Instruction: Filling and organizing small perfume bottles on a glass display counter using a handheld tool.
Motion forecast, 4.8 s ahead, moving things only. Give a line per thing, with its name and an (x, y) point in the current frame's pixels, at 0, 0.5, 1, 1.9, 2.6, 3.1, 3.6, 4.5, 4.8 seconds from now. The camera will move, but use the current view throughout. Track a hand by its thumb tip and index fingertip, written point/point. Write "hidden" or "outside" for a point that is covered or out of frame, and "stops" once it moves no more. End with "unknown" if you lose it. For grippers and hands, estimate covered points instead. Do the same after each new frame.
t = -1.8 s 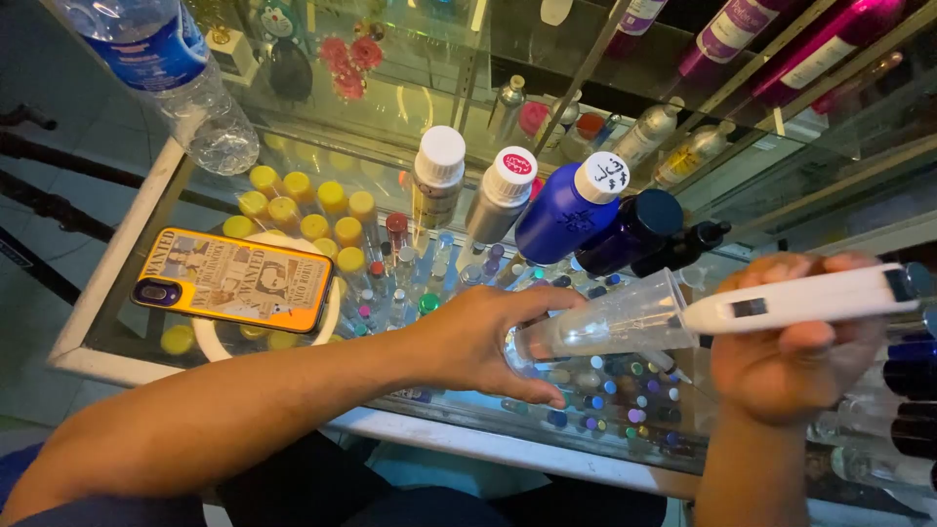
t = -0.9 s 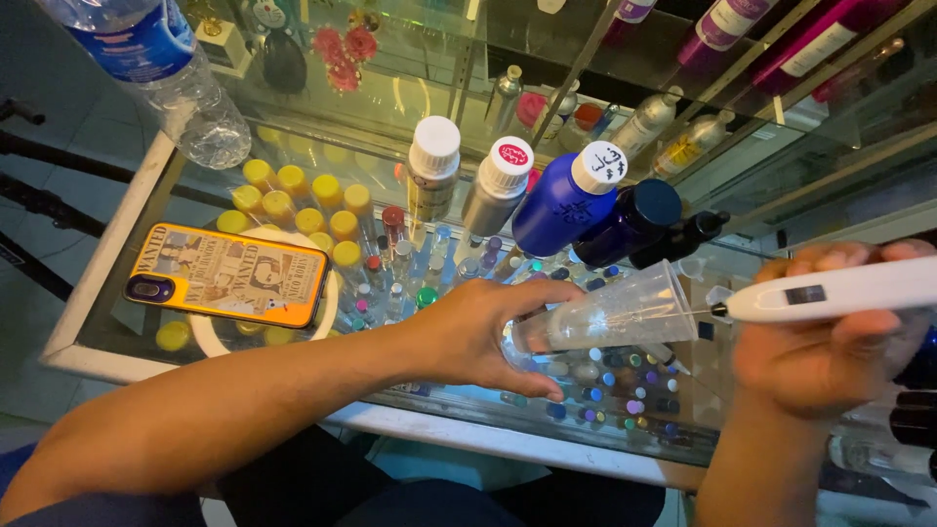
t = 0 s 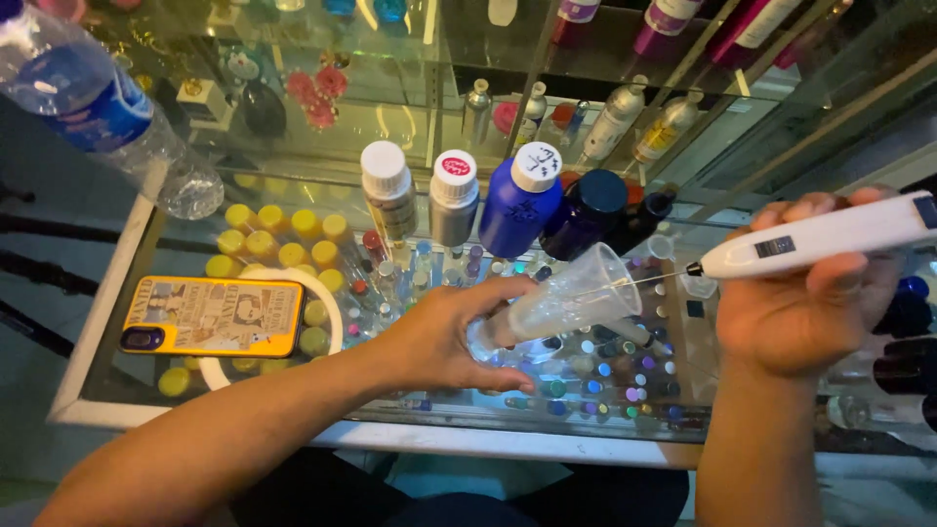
white handheld electric mixer: (817, 239) outside outside (919, 278) (858, 281) (692, 278) (645, 283) (639, 288) (636, 291)
clear plastic measuring cylinder: (559, 303) (563, 300) (554, 293) (552, 291) (558, 292) (514, 285) (502, 290) (490, 285) (486, 290)
left hand: (523, 394)/(545, 294) (543, 372)/(563, 302) (547, 352)/(564, 290) (541, 343)/(557, 288) (539, 346)/(558, 288) (521, 339)/(520, 294) (511, 326)/(516, 283) (519, 325)/(511, 260) (519, 320)/(502, 246)
right hand: (845, 258)/(855, 201) outside (906, 254)/outside (867, 247)/outside (799, 261)/(909, 236) (652, 293)/(697, 236) (628, 308)/(629, 261) (626, 309)/(628, 269) (625, 318)/(631, 275)

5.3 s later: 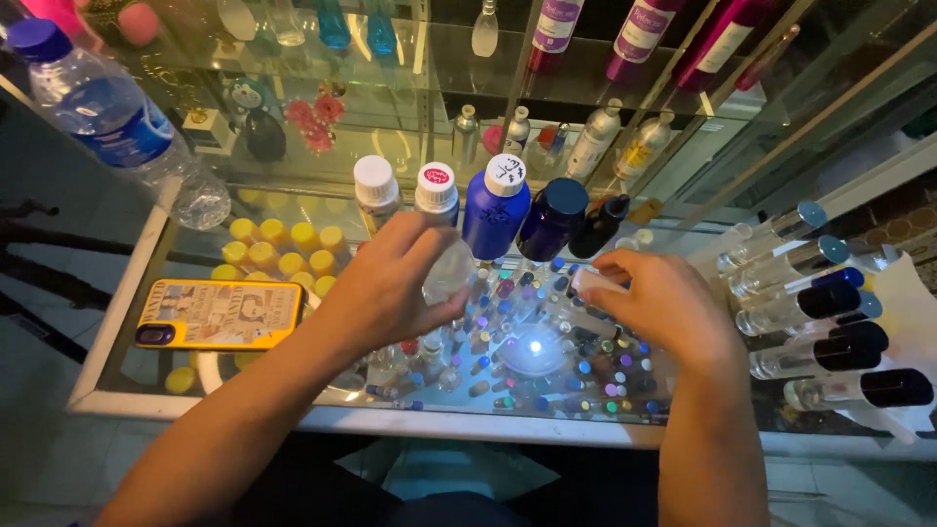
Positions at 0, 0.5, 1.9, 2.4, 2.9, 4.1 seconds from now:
clear plastic measuring cylinder: (444, 275) (418, 259) (406, 256) stops
left hand: (462, 284)/(456, 237) (437, 266)/(434, 215) outside/(495, 463) (429, 502)/(484, 440) outside/(473, 407) (420, 405)/(408, 386)

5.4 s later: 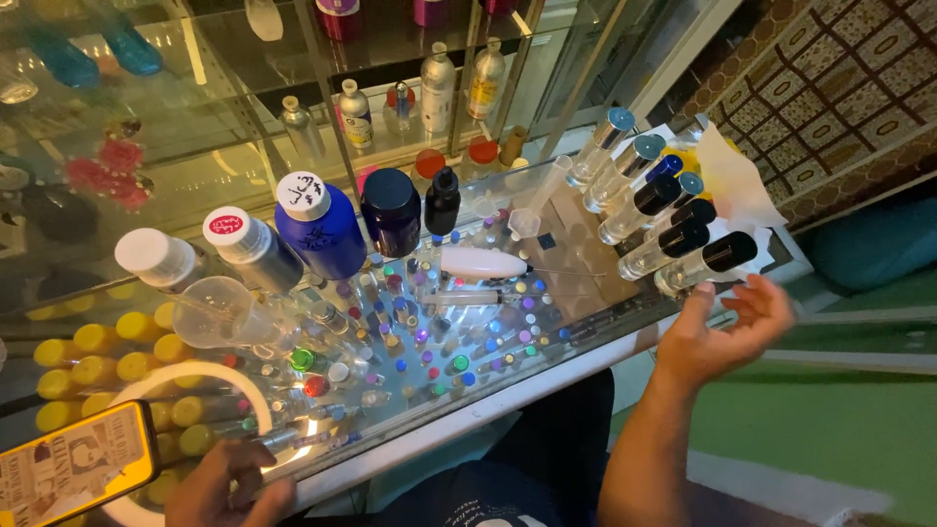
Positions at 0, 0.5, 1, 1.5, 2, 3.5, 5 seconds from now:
clear glass perfume bottle: (682, 274) (683, 267) (683, 272) (684, 270) (691, 277) (539, 329) (318, 398)
black perfume bottle cap: (729, 252) (728, 249) (730, 251) (729, 252) (742, 261) (607, 330) (388, 302)
right hand: (709, 285)/(757, 282) (677, 269)/(747, 260) (669, 266)/(741, 267) (665, 264)/(735, 267) (690, 278)/(761, 276) (534, 348)/(616, 324) (384, 336)/(364, 278)

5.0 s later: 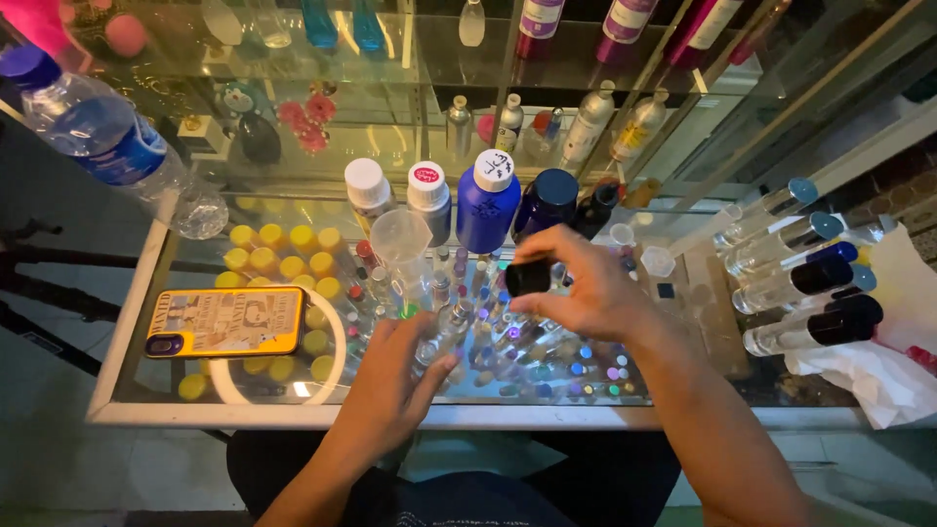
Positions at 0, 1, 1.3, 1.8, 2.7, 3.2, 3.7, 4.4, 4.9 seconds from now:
clear glass perfume bottle: (438, 338) (448, 351) (444, 355) (447, 349) (435, 349) (438, 346) (437, 346) (439, 347) (465, 332)
silver spray pump with tube: (458, 313) (481, 333) (480, 329) (478, 323) (492, 307) (500, 298) (495, 304) stops
small clear plastic funnel: (621, 234) (621, 234) (621, 234) (621, 234) (621, 234) (621, 234) (621, 234) (578, 267) (535, 300)
left hand: (451, 360)/(440, 323) (463, 370)/(451, 344) (460, 373)/(458, 343) (456, 366)/(452, 331) (450, 363)/(438, 338) (452, 367)/(442, 332) (452, 367)/(442, 329) (453, 366)/(441, 327) (470, 359)/(458, 316)
right hand: (516, 305)/(516, 250) (478, 340)/(472, 325) (469, 342)/(475, 339) (483, 335)/(468, 293) (499, 291)/(500, 294) (528, 280)/(522, 287) (630, 248)/(627, 216) (624, 239)/(642, 208) (547, 290)/(531, 290)

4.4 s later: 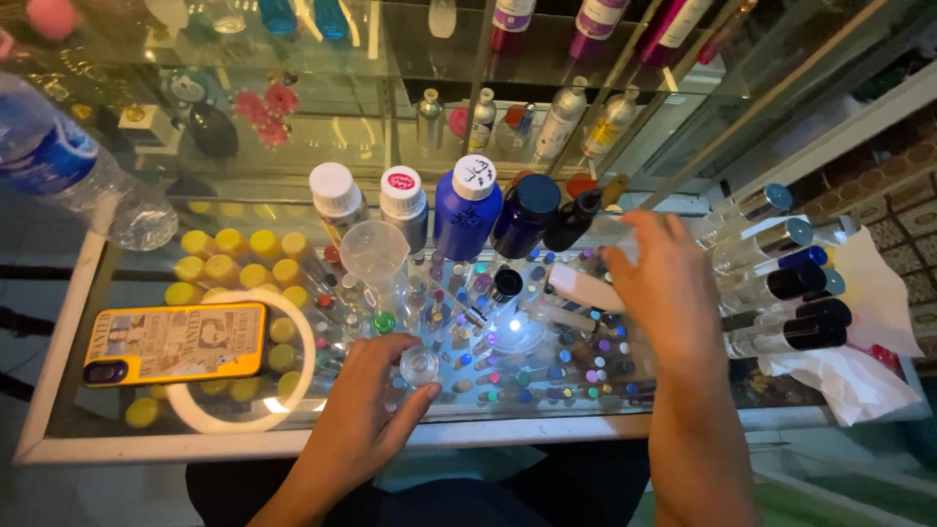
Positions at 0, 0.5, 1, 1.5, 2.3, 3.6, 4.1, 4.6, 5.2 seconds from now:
clear plastic measuring cylinder: (379, 269) (379, 269) (379, 269) (379, 269) (379, 269) (379, 269) (379, 269) (379, 269) (366, 287)
clear glass perfume bottle: (419, 367) (446, 350) (454, 353) (446, 348) (455, 345) stops
small clear plastic funnel: (560, 283) (522, 320) (474, 343) (463, 326) stops
left hand: (435, 389)/(421, 347) (452, 380)/(439, 334) (469, 373)/(458, 331) (461, 360)/(442, 310) (340, 389)/(348, 434) unknown
right hand: (607, 250)/(625, 217) (536, 311)/(517, 308) (484, 323)/(480, 327) (556, 276)/(525, 294) (594, 281)/(597, 237) (560, 245)/(557, 238) (575, 261)/(560, 266) (539, 277)/(554, 255) (540, 283)/(547, 268)

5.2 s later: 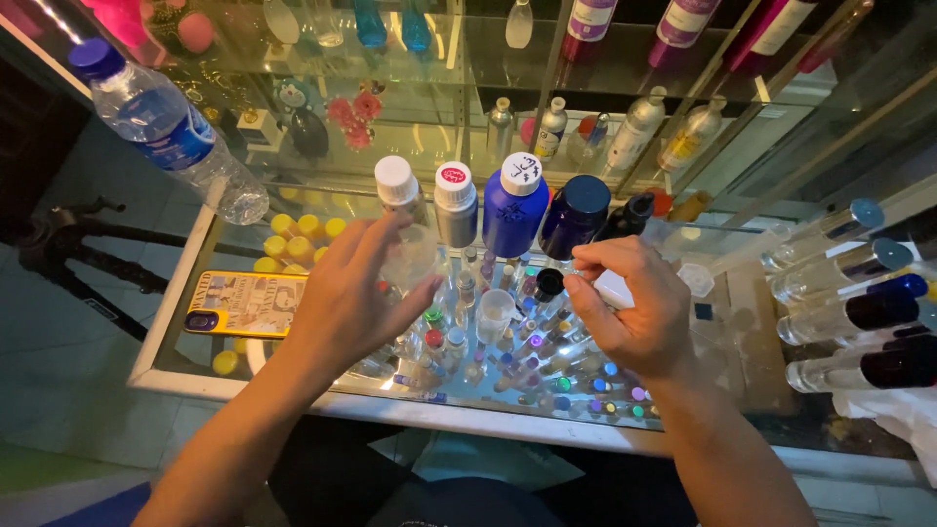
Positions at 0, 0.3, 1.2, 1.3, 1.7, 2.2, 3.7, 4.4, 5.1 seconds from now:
clear plastic measuring cylinder: (411, 263) (422, 456) (615, 267) (592, 236) (589, 256) (602, 265) (602, 261) (604, 263) (596, 267)
clear glass perfume bottle: (489, 328) (489, 328) (484, 324) (485, 310) (483, 312) (488, 317) (495, 306) stops
small clear plastic funnel: (496, 307) (496, 307) (494, 308) (494, 297) (490, 296) (497, 299) (508, 288) (499, 285) (501, 283)
left hand: (440, 281)/(413, 221) (417, 507)/(441, 409) (482, 353)/(486, 298) (480, 342)/(482, 296) (482, 338)/(490, 290) (482, 333)/(490, 299) (503, 321)/(494, 283) (485, 321)/(507, 277) (493, 315)/(505, 273)
right hand: (570, 270)/(577, 255) (562, 413)/(567, 359) (554, 289)/(568, 267) (543, 265)/(563, 232) (536, 263)/(555, 251) (542, 272)/(551, 263) (542, 269)/(559, 248) (555, 274)/(598, 215) (554, 275)/(586, 219)

